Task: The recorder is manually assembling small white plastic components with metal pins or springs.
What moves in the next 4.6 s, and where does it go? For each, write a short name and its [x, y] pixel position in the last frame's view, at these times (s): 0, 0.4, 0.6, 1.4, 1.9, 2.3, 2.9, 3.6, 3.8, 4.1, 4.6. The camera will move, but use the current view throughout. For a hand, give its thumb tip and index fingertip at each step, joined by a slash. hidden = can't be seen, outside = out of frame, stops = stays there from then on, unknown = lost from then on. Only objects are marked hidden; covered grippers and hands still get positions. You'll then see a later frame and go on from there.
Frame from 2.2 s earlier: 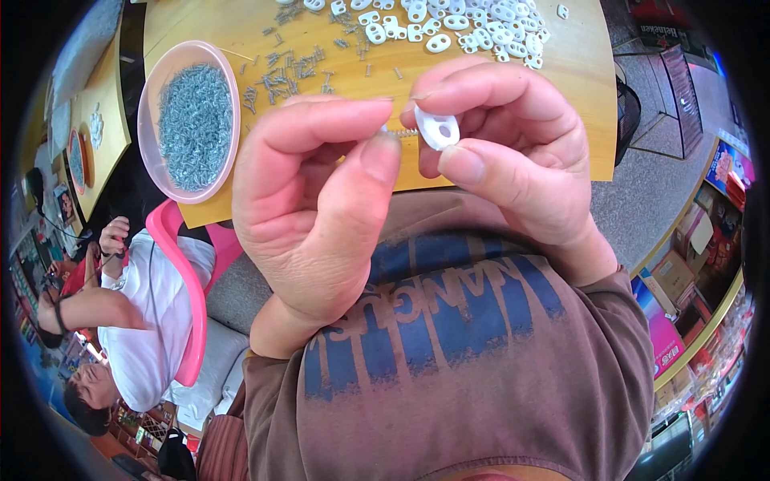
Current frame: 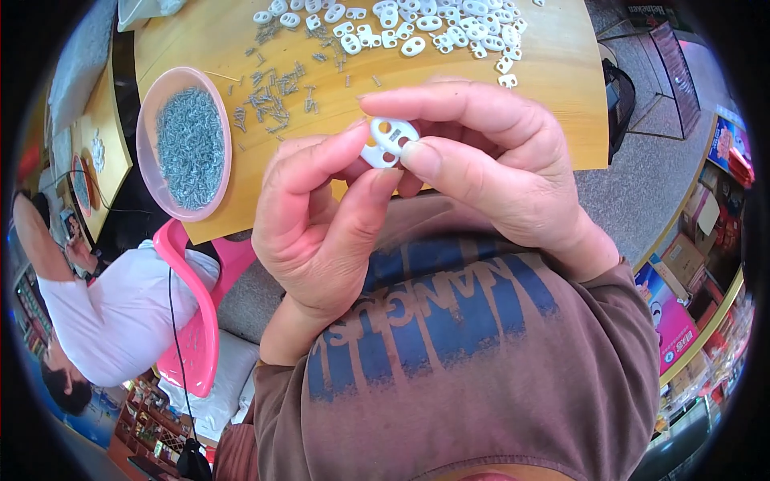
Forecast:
white oval cord-lock shell: [395, 133] [396, 132] [401, 131] [388, 162] [393, 162] [394, 170] [402, 206] [390, 188] [387, 184] [387, 183] [367, 148]
white two-hole cord-lock plunger: [378, 156] [383, 158] [388, 159] [381, 187] [390, 188] [391, 193] [401, 224] [391, 208] [388, 204] [386, 196] [369, 162]
left hand: [390, 177]/[357, 127] [400, 180]/[364, 134] [394, 188]/[358, 136] [375, 210]/[343, 135] [376, 208]/[354, 140] [375, 218]/[357, 154] [393, 244]/[365, 195] [387, 235]/[356, 178] [383, 225]/[354, 172] [374, 206]/[357, 175] [347, 171]/[347, 135]
right hand: [422, 156]/[375, 103] [418, 148]/[368, 105] [416, 146]/[379, 100] [413, 220]/[386, 142] [425, 227]/[389, 139] [407, 226]/[383, 154] [419, 250]/[400, 200] [415, 249]/[386, 174] [406, 235]/[378, 168] [403, 209]/[382, 170] [385, 180]/[361, 137]

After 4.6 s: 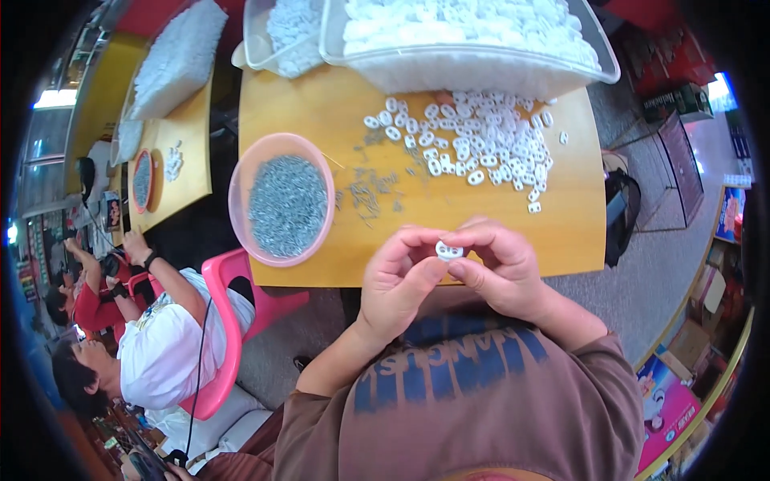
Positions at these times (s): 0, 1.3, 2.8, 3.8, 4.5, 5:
white two-hole cord-lock plunger: hidden hidden hidden [502, 172] [473, 238] [420, 258]
left hand: [435, 262]/[439, 240] [421, 210]/[421, 199] [487, 186]/[492, 171] [489, 181]/[489, 176] [470, 246]/[471, 235] [419, 262]/[418, 251]
right hand: [455, 271]/[447, 243] [484, 245]/[478, 230] [496, 236]/[492, 227] [500, 232]/[496, 220] [487, 249]/[482, 237] [463, 215]/[456, 205]

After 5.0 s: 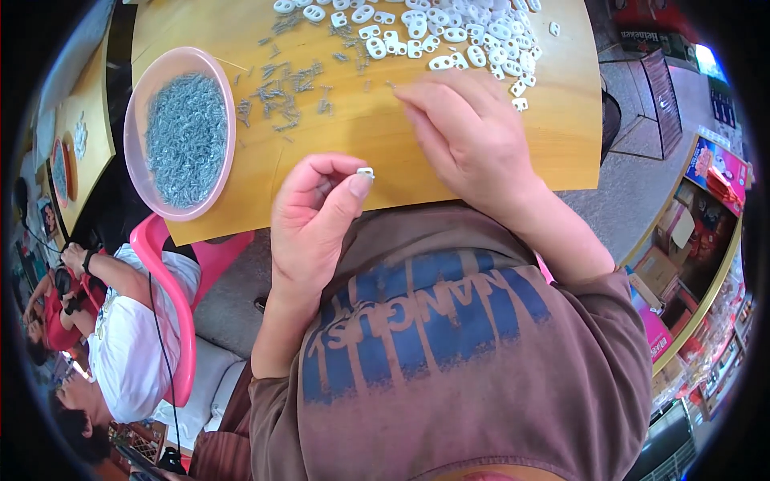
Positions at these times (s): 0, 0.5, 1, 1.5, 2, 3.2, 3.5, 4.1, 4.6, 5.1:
white two-hole cord-lock plunger: [366, 174] [346, 176] [330, 166] [348, 173] [349, 177] [356, 173] [348, 164] stops
small metal spring: hidden hidden [357, 173] [366, 179] [363, 184] [367, 179] [362, 174] [367, 175] [363, 168] [373, 168]
left hand: [363, 180]/[360, 164] [342, 184]/[340, 167] [313, 175]/[311, 142] [336, 179]/[333, 150] [344, 182]/[333, 156] [350, 185]/[339, 163] [342, 177]/[333, 153] [351, 182]/[336, 158] [337, 172]/[330, 150] [331, 170]/[326, 142]
right hand: [424, 110]/[414, 93] [407, 87]/[385, 69] [376, 173]/[360, 101] [384, 178]/[363, 109] [388, 180]/[364, 120] [388, 174]/[367, 121] [383, 175]/[372, 116] [392, 180]/[387, 142] [381, 185]/[384, 131] [386, 191]/[380, 151]

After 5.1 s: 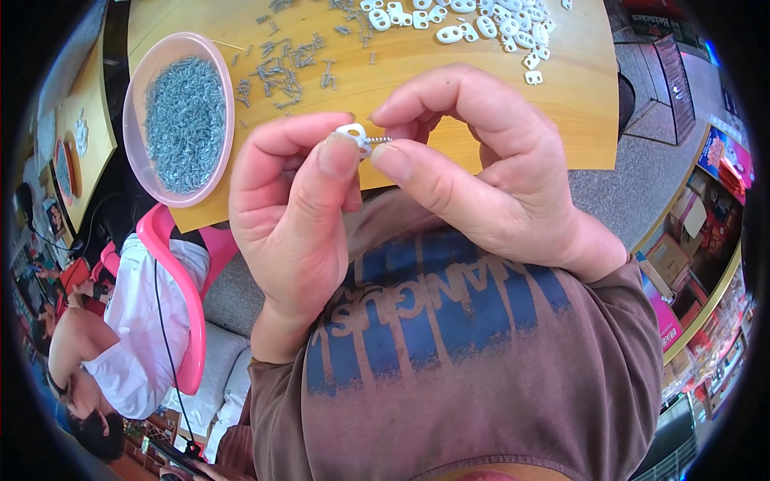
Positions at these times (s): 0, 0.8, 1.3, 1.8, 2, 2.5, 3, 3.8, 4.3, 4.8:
white two-hole cord-lock plunger: [354, 138] [357, 141] [358, 127] [341, 138] [337, 145] [353, 134] [386, 114] [391, 113] [405, 118] [416, 123]
small metal spring: [379, 139] [376, 130] [375, 125] [357, 137] [352, 143] [372, 134] [408, 112] [408, 108] hidden hidden
white oval cord-lock shell: [449, 34] [449, 34] [449, 34] [442, 32] [436, 30] [460, 28] [453, 76] [434, 99] [426, 108] [437, 107]
left hand: [332, 143]/[326, 113] [348, 146]/[345, 129] [347, 126]/[348, 110] [322, 140]/[332, 120] [314, 143]/[325, 120] [331, 135]/[339, 112] [362, 114]/[362, 70] [372, 114]/[366, 81] [386, 122]/[389, 86] [404, 153]/[373, 85]
right hand: [394, 163]/[386, 121] [385, 160]/[381, 151] [500, 56]/[500, 36] [470, 46]/[460, 31] [466, 44]/[454, 30] [485, 23]/[457, 21] [493, 67]/[423, 43] [453, 122]/[414, 74] [443, 127]/[406, 81] [459, 129]/[412, 73]

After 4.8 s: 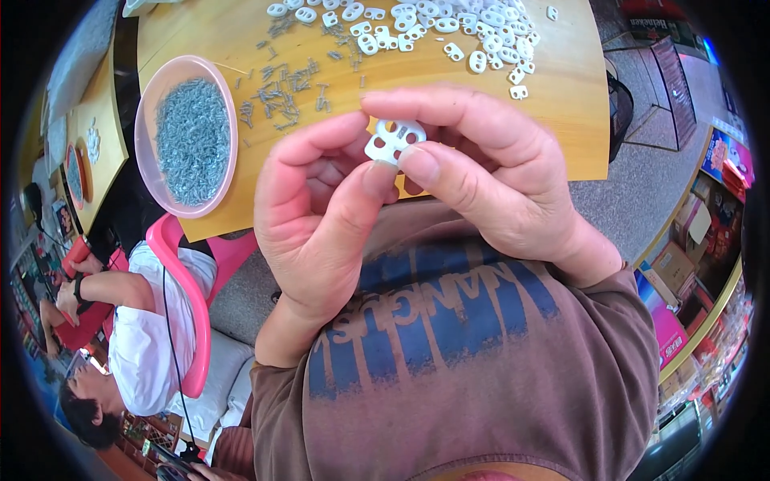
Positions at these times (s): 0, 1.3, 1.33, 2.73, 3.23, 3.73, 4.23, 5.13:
white two-hole cord-lock plunger: [384, 148] [389, 198] [388, 197] [393, 211] [366, 247] [358, 240] [353, 235] [378, 220]
white oval cord-lock shell: [402, 132] [391, 173] [389, 172] [393, 193] [367, 231] [357, 225] [351, 226] [377, 198]
left hand: [374, 175]/[348, 115] [386, 229]/[361, 151] [385, 228]/[360, 150] [384, 234]/[364, 174] [362, 265]/[336, 210] [349, 260]/[332, 206] [358, 251]/[335, 211] [369, 242]/[340, 176]
right hand: [421, 152]/[379, 103] [419, 232]/[383, 160] [419, 227]/[383, 159] [407, 233]/[380, 175] [390, 262]/[360, 209] [374, 258]/[347, 209] [380, 246]/[353, 213] [411, 239]/[371, 177]

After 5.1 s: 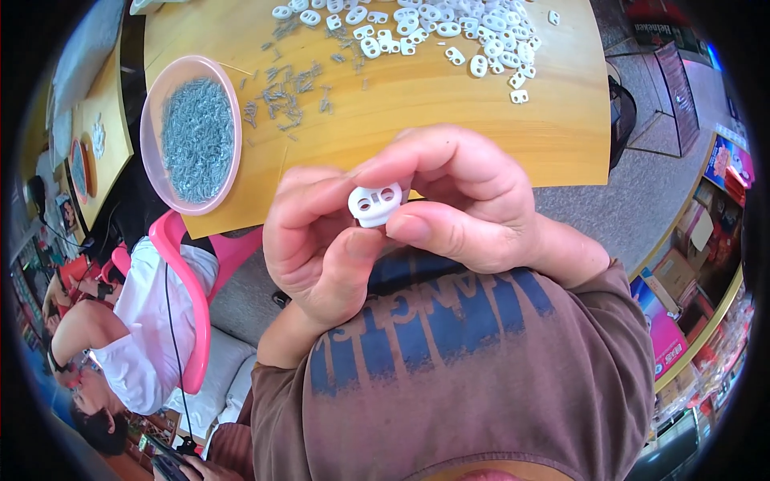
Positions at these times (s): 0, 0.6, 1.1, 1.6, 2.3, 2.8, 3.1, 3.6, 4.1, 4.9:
white two-hole cord-lock plunger: [375, 221] [392, 201] [403, 177] [406, 160] [277, 83] hidden hidden hidden hidden hidden
white oval cord-lock shell: [374, 201] [392, 183] [400, 163] [403, 144] [278, 73] hidden hidden hidden hidden hidden
left hand: [366, 242]/[340, 179] [343, 195]/[360, 160] [373, 176]/[374, 146] [388, 174]/[387, 141] [262, 82]/[262, 70] [179, 2]/outside [322, 68]/[323, 55] [392, 107]/[349, 43] [399, 116]/[356, 51] [404, 112]/[385, 59]
right hand: [407, 241]/[369, 180] [427, 210]/[386, 155] [417, 197]/[386, 148] [430, 165]/[397, 125] [416, 165]/[396, 109] [450, 159]/[437, 126] [442, 160]/[432, 139] [440, 164]/[430, 147] stops

